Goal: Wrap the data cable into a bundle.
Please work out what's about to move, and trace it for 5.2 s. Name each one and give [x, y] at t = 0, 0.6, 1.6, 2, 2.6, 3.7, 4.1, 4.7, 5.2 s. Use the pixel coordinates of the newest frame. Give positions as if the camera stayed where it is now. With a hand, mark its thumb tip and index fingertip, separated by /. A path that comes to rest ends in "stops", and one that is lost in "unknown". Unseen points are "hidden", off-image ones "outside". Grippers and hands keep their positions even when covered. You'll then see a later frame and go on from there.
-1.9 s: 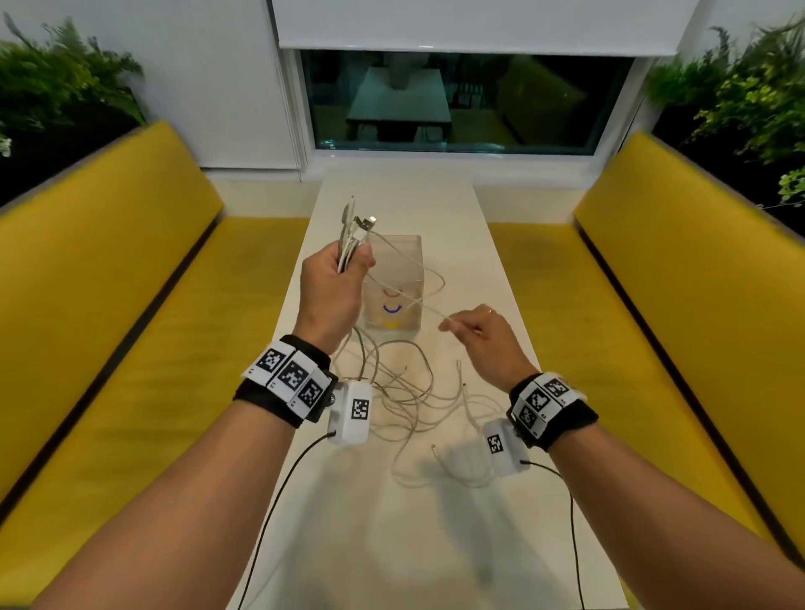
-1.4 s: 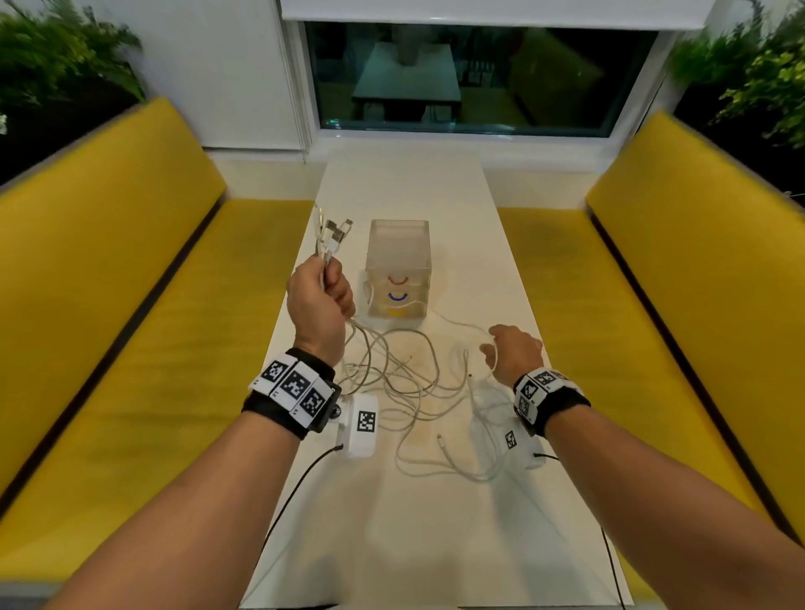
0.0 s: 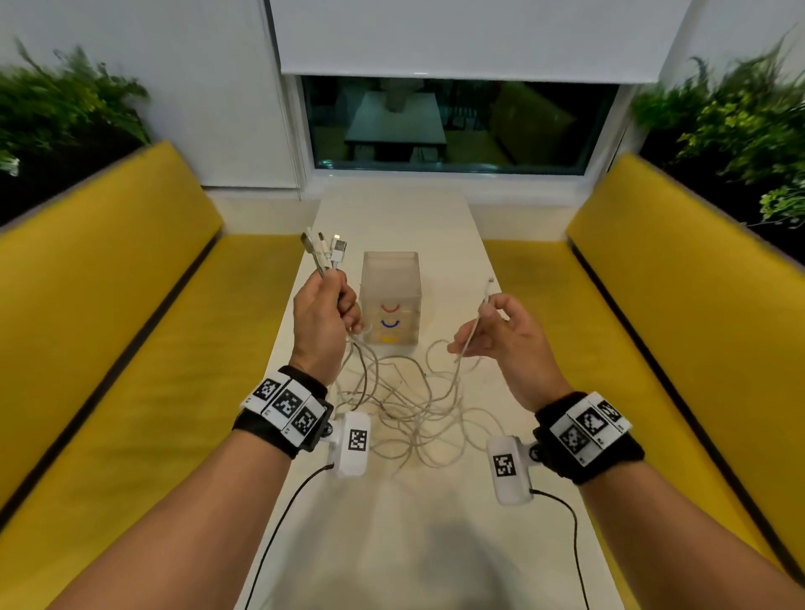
white data cables: [392, 371] [392, 354] [351, 300] [369, 350] [414, 356] [397, 325] [387, 353] [392, 391] [414, 401]
left hand: [333, 271]/[341, 291] [392, 286]/[416, 297] [223, 147]/[259, 170] [326, 234]/[338, 258] [416, 248]/[418, 280] [373, 254]/[383, 282] [345, 277]/[358, 301] [335, 325]/[341, 337] [410, 365]/[426, 394]
right hand: [483, 304]/[482, 316] [404, 298]/[401, 299] [471, 394]/[478, 415] [494, 385]/[490, 353] [389, 335]/[398, 351] [396, 339]/[391, 294] [395, 370]/[436, 372] [424, 401]/[445, 422] [422, 386]/[430, 402]

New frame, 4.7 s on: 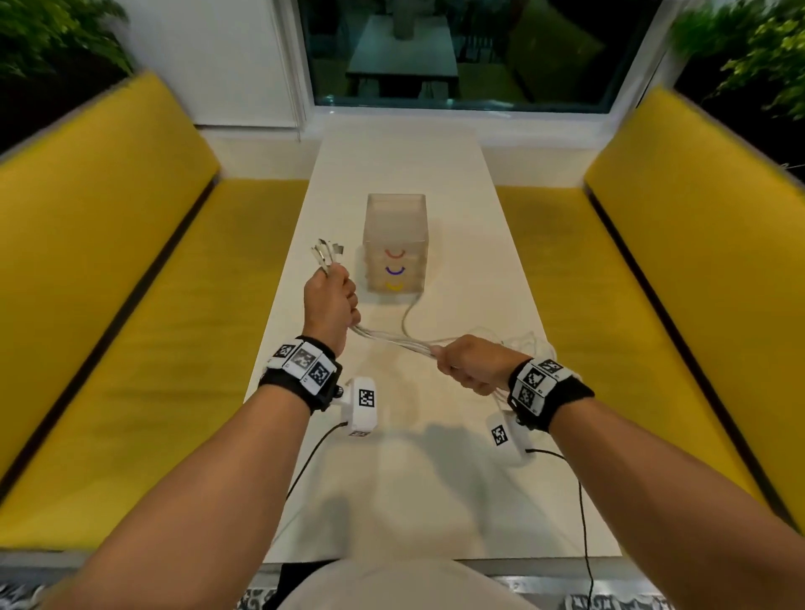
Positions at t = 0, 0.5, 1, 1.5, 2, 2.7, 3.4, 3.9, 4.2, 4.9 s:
white data cables: [396, 338] [418, 347] [418, 343] [407, 326] [392, 299] [391, 303] [371, 344] [389, 357] [418, 331] [415, 317]
left hand: [337, 270]/[343, 282] [415, 312]/[431, 341] [423, 316]/[413, 357] [380, 313]/[385, 342] [360, 278]/[382, 313] [401, 290]/[414, 315] [353, 263]/[346, 296] [394, 255]/[382, 301] [420, 280]/[430, 312] [427, 317]/[414, 339]
right hand: [429, 349]/[450, 369] [427, 333]/[435, 349] [416, 334]/[442, 344] [452, 319]/[481, 332] [415, 305]/[411, 334] [404, 343]/[410, 365] [441, 367]/[465, 386] [431, 335]/[446, 354] [421, 292]/[431, 317] [423, 306]/[456, 325]

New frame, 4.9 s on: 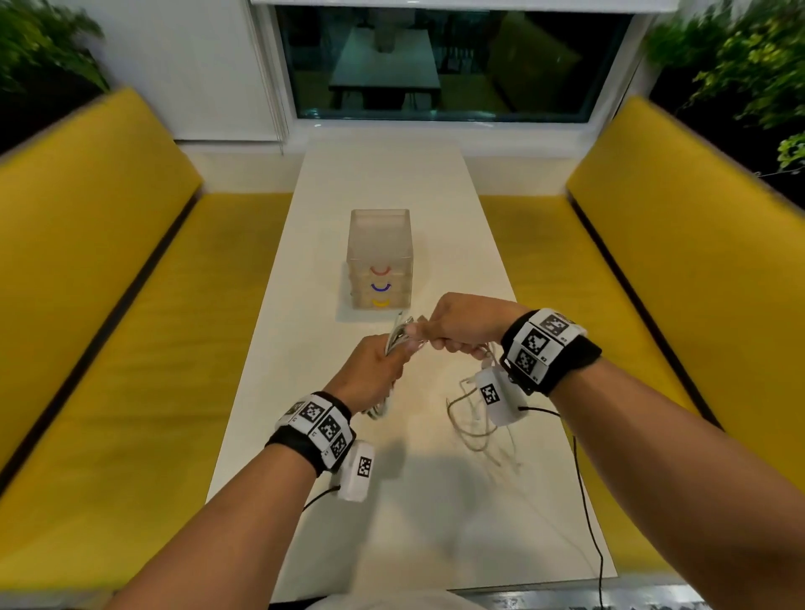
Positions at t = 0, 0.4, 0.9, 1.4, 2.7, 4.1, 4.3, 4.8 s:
white data cables: [400, 340] [370, 340] [373, 321] [382, 322] [367, 341] [368, 354] [373, 322] [402, 373]
left hand: [412, 339]/[400, 362] [376, 337]/[371, 359] [367, 296]/[376, 321] [381, 314]/[399, 315] [385, 300]/[377, 323] [388, 290]/[372, 331] [404, 289]/[386, 324] [405, 294]/[428, 355]
right hand: [407, 328]/[441, 347] [447, 325]/[461, 347] [391, 345]/[391, 375] [382, 354]/[383, 374] [420, 381]/[433, 405] [421, 387]/[429, 404] [419, 369]/[434, 380] [406, 357]/[421, 376]

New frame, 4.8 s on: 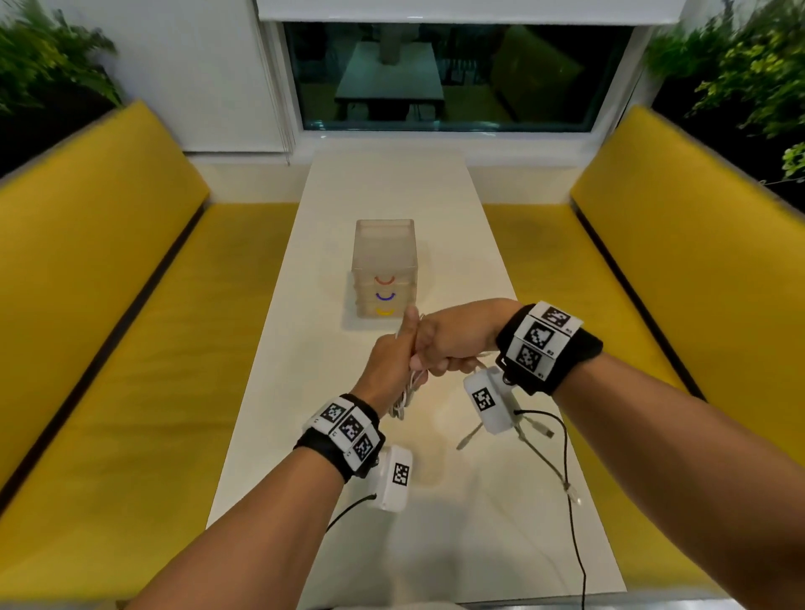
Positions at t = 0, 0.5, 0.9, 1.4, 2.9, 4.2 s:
white data cables: [407, 384] [401, 384] [405, 396] [384, 367] [413, 357] [391, 370]
left hand: [410, 304]/[433, 365] [448, 394]/[443, 386] [430, 400]/[432, 402] [415, 362]/[403, 381] [429, 322]/[431, 345] [413, 340]/[400, 370]
right hand: [411, 367]/[426, 386] [442, 387]/[441, 393] [433, 385]/[439, 398] [445, 342]/[458, 360] [425, 356]/[415, 353] [397, 422]/[411, 437]

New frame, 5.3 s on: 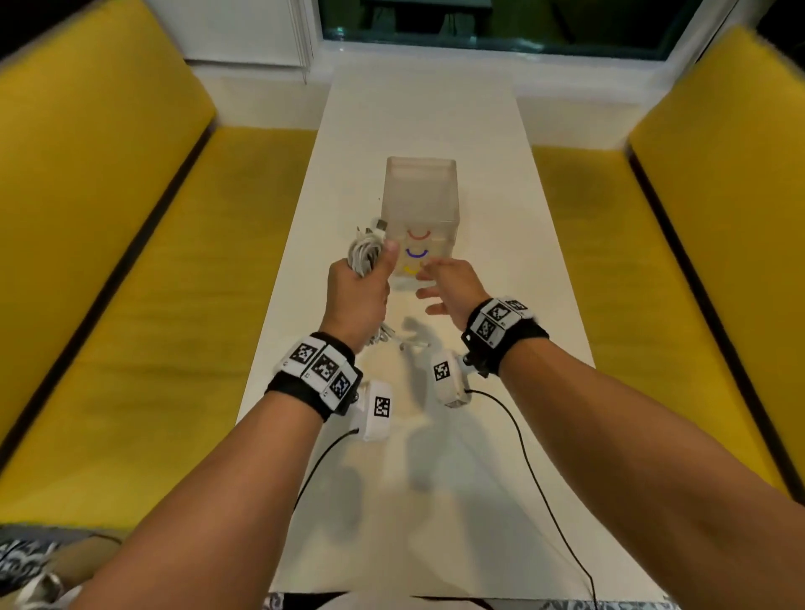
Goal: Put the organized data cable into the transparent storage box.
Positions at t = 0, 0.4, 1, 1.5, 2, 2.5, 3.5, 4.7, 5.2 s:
white data cables: [366, 267] [357, 243] [389, 213] [415, 167] [433, 213] [433, 244] stops
transparent box drawer with red handle: [420, 208] [419, 203] [423, 228] [439, 239] [446, 234] [442, 244] [434, 239] stops
left hand: [392, 238]/[379, 284] [349, 202]/[370, 241] [378, 188]/[376, 210] [408, 156]/[403, 166] [443, 209]/[424, 218] [437, 236]/[418, 250] [427, 254]/[428, 235] [427, 242]/[427, 237] [415, 248]/[425, 240]
right hand: [423, 266]/[418, 265] [422, 241]/[412, 238] [418, 263]/[415, 270] [421, 276]/[416, 283] [432, 268]/[426, 273] [426, 275]/[418, 276] [426, 274]/[419, 271] [427, 276]/[421, 271] [421, 278]/[417, 277]

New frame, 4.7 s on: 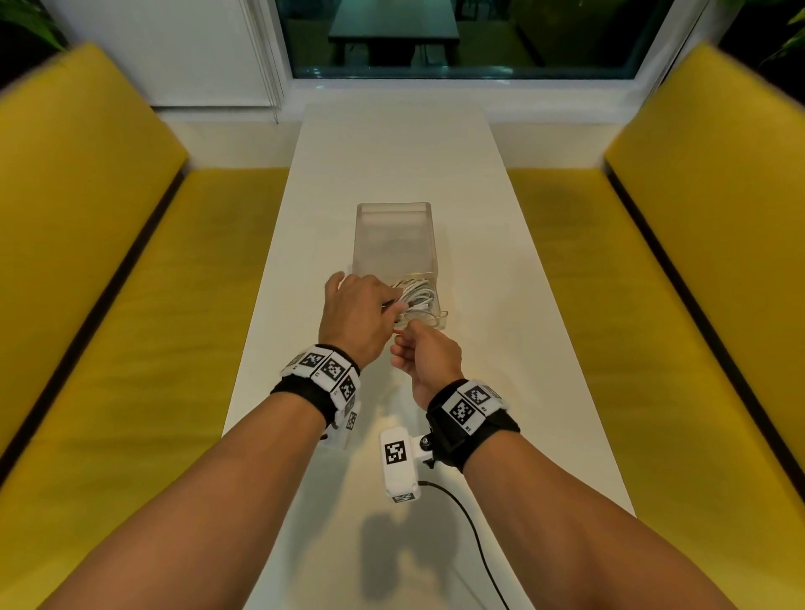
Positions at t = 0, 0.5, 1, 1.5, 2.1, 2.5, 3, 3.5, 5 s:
left hand: [403, 301]/[403, 293] [390, 307]/[401, 296] [394, 302]/[397, 306] [399, 290]/[393, 291] [403, 287]/[393, 284] [421, 290]/[408, 272] [392, 304]/[394, 305] [399, 301]/[397, 302] [414, 287]/[392, 299]

